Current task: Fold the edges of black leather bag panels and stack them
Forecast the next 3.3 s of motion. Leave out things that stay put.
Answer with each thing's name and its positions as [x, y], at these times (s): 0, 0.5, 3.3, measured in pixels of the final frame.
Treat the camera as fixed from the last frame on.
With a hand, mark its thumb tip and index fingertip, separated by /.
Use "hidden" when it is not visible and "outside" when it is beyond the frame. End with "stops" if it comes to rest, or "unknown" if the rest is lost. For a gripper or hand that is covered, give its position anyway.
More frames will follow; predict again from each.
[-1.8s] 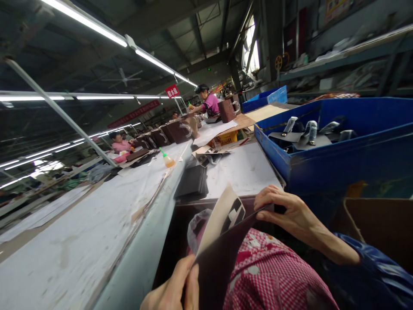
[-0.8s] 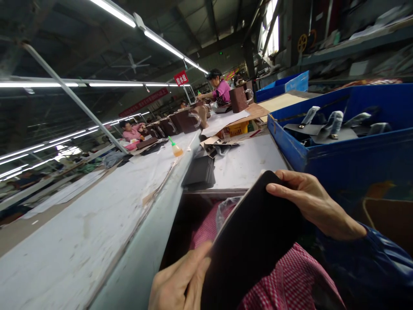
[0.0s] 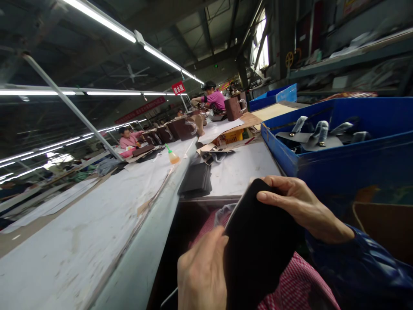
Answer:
black leather bag panel with handle: [258, 245] [266, 247] [209, 258]
left hand: [218, 237]/[222, 228] [228, 229]/[229, 218] unknown
right hand: [254, 200]/[262, 199] [251, 199]/[261, 207] [224, 215]/[232, 216]

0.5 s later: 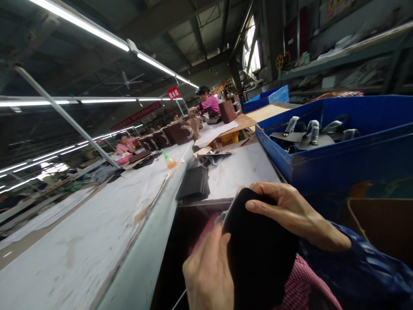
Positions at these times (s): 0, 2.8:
black leather bag panel with handle: [259, 251] [204, 265]
right hand: [242, 204]/[254, 210] [219, 221]/[227, 221]

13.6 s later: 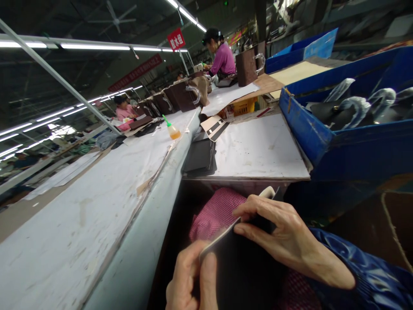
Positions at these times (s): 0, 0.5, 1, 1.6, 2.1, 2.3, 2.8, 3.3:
black leather bag panel with cream backing: [244, 263] [237, 261] [238, 265] [244, 256] [258, 249] [257, 249] [256, 251] [259, 259]
right hand: [235, 223]/[237, 218] [236, 222]/[229, 215] [235, 219]/[233, 225] [231, 215]/[226, 221] [279, 216]/[276, 204] [280, 213]/[279, 205] [277, 204]/[279, 204] [300, 245]/[291, 257]

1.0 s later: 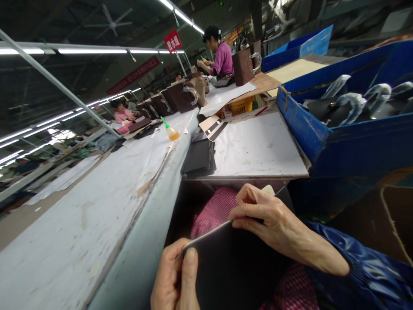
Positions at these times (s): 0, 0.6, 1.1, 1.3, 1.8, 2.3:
black leather bag panel with cream backing: [236, 263] [241, 254] [256, 247] [256, 247] [254, 249] [257, 256]
right hand: [232, 218]/[231, 223] [229, 214]/[224, 220] [275, 213]/[272, 201] [277, 210]/[276, 203] [274, 202]/[276, 201] [294, 240]/[287, 253]

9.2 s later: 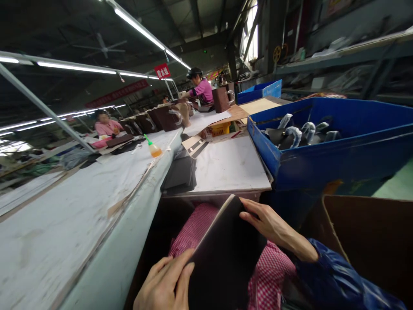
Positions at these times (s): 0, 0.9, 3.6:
black leather bag panel with cream backing: [225, 257] [225, 253] [245, 254]
right hand: [239, 212]/[232, 200] [241, 204]/[249, 206] [241, 209]/[251, 223]

